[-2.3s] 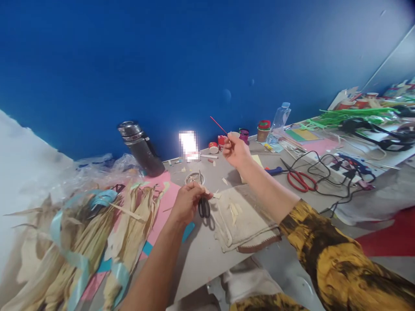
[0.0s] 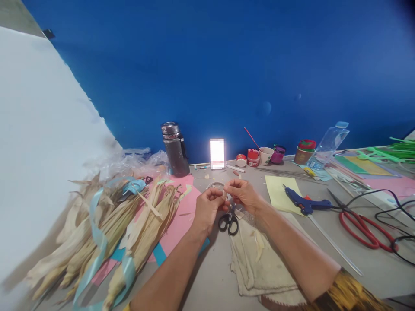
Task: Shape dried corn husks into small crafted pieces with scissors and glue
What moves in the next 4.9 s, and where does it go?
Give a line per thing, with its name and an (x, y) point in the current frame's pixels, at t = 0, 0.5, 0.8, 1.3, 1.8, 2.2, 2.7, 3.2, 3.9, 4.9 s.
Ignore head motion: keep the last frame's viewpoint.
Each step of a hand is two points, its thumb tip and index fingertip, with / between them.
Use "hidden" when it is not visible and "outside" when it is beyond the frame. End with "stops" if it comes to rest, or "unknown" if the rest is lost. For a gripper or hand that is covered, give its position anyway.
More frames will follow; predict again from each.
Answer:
small pale corn husk piece: (226, 195) (224, 191) (223, 191) (223, 190) (224, 191) (224, 190) (226, 184) (223, 191) (220, 186) (222, 187)
left hand: (229, 196)/(221, 195) (228, 193)/(219, 193) (226, 193)/(217, 192) (228, 194)/(219, 193) (227, 194)/(223, 196) (225, 194)/(222, 198) (225, 191)/(222, 195) (227, 195)/(225, 195) (224, 191)/(221, 196) (222, 190)/(221, 197)

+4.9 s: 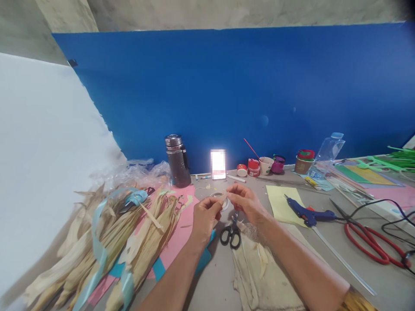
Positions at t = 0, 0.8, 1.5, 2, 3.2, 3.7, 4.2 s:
left hand: (224, 200)/(222, 208) (219, 198)/(222, 199) (223, 200)/(223, 203) (224, 202)/(221, 204) (224, 204)/(221, 208) (222, 204)/(218, 208) (224, 201)/(221, 205)
right hand: (227, 194)/(228, 194) (222, 200)/(224, 196) (225, 197)/(225, 201) (228, 196)/(231, 200) (227, 200)/(232, 207) (228, 194)/(232, 202) (224, 195)/(229, 201)

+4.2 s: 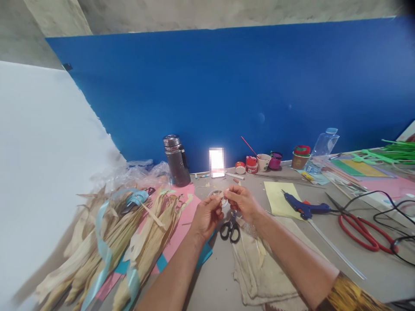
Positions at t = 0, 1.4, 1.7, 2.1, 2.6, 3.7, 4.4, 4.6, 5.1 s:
small pale corn husk piece: (222, 196) (278, 184) hidden hidden hidden (234, 200) (230, 199) (229, 197) (232, 206)
left hand: (223, 198)/(220, 202) (248, 233)/(249, 238) (248, 232)/(249, 238) (249, 232)/(250, 238) (248, 233)/(250, 239) (235, 208)/(231, 208) (232, 205)/(229, 209) (233, 205)/(230, 208) (235, 209)/(233, 213)
right hand: (223, 192)/(228, 198) (281, 184)/(281, 185) (276, 184)/(279, 181) (279, 185)/(279, 182) (280, 181)/(279, 182) (231, 197)/(235, 201) (230, 199)/(234, 202) (229, 202)/(234, 206) (232, 207)/(235, 207)

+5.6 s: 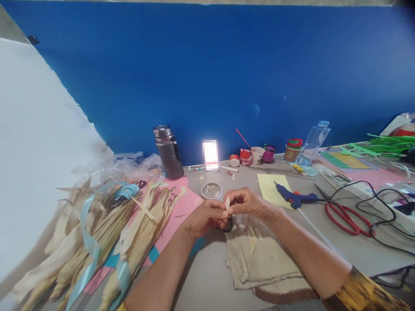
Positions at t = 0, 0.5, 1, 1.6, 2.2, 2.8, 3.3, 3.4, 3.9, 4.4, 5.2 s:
small pale corn husk piece: (228, 205) (228, 201) (226, 198) (225, 194) (227, 192) (228, 194) (228, 195) stops
left hand: (230, 215)/(228, 217) (232, 203)/(228, 202) (228, 198)/(225, 202) (230, 198)/(227, 203) (229, 196)/(227, 204) (229, 197)/(226, 206) (227, 197)/(225, 200) (229, 198)/(225, 201) (230, 199)/(227, 203) (226, 199)/(223, 204) (228, 201)/(227, 203)
right hand: (228, 213)/(227, 211) (225, 197)/(231, 200) (226, 194)/(225, 197) (225, 194)/(228, 200) (227, 193)/(231, 200) (230, 193)/(228, 189) (230, 189)/(233, 193) (228, 191)/(231, 195) (226, 195)/(229, 198) (227, 194)/(229, 198) (230, 192)/(229, 195)

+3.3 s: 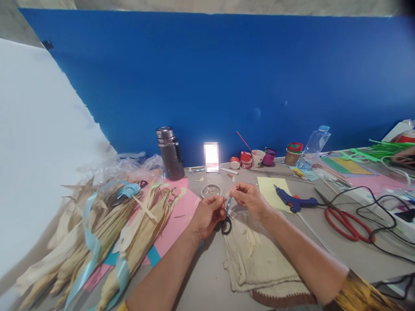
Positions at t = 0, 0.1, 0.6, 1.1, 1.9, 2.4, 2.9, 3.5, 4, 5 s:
small pale corn husk piece: (228, 196) (227, 198) (226, 200) (225, 198) (227, 199) (224, 195) (224, 201) (226, 201) (225, 202) (275, 171)
left hand: (227, 198)/(225, 201) (228, 200)/(225, 202) (230, 201)/(226, 204) (226, 200)/(223, 205) (227, 202)/(227, 204) (225, 199)/(220, 202) (225, 199)/(221, 204) (226, 199)/(224, 200) (227, 200)/(224, 204) (244, 216)/(244, 221)
right hand: (230, 191)/(233, 195) (228, 193)/(231, 196) (226, 197)/(229, 199) (227, 196)/(229, 200) (230, 193)/(229, 196) (231, 192)/(228, 190) (227, 195)/(226, 199) (229, 196)/(229, 198) (228, 197)/(228, 200) (277, 172)/(275, 174)

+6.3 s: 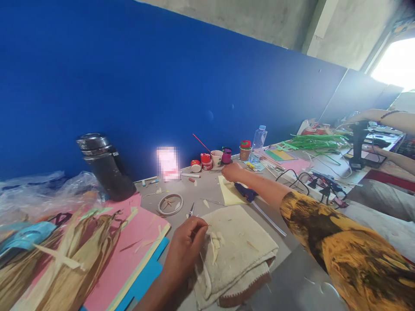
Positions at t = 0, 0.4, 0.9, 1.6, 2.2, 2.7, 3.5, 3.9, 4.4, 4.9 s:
small pale corn husk piece: hidden hidden (217, 165) (187, 209) (189, 200) (184, 200) (183, 199) (185, 201) stops
left hand: (205, 227)/(208, 234) (204, 226)/(205, 231) (192, 214)/(190, 217) (188, 213)/(185, 214) (188, 213)/(183, 217) (181, 210)/(177, 216) (185, 213)/(177, 214) (186, 213)/(179, 214) stops
right hand: (229, 176)/(226, 176) (227, 172)/(225, 173) (216, 166)/(218, 167) (189, 206)/(191, 206) (190, 205)/(188, 198) (182, 205)/(186, 203) (188, 205)/(186, 205) (188, 207)/(189, 212) (186, 209)/(188, 214) (188, 206)/(193, 213)

